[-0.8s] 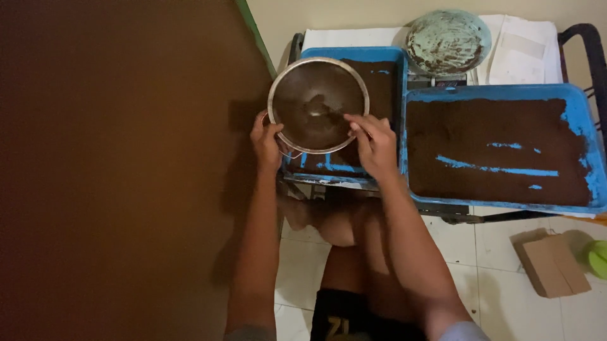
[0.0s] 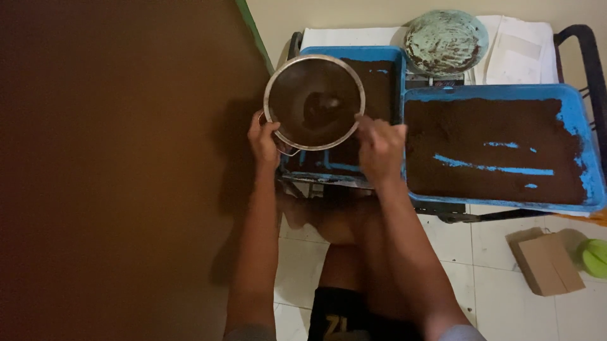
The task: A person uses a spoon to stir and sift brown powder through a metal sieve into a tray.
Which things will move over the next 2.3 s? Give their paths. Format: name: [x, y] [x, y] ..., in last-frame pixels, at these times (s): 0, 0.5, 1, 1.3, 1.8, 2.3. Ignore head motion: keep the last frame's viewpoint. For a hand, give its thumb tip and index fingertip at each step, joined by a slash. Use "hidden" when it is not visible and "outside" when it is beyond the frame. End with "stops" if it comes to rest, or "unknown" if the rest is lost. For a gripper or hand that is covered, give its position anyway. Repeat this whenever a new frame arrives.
metal spoon: [348, 111] [344, 124] [339, 112] [335, 126] [343, 92] [354, 117]
right hand: [365, 124]/[356, 118] [363, 125]/[353, 123] [357, 124]/[347, 116] [354, 134]/[345, 129] [356, 114]/[346, 105] [370, 129]/[363, 129]

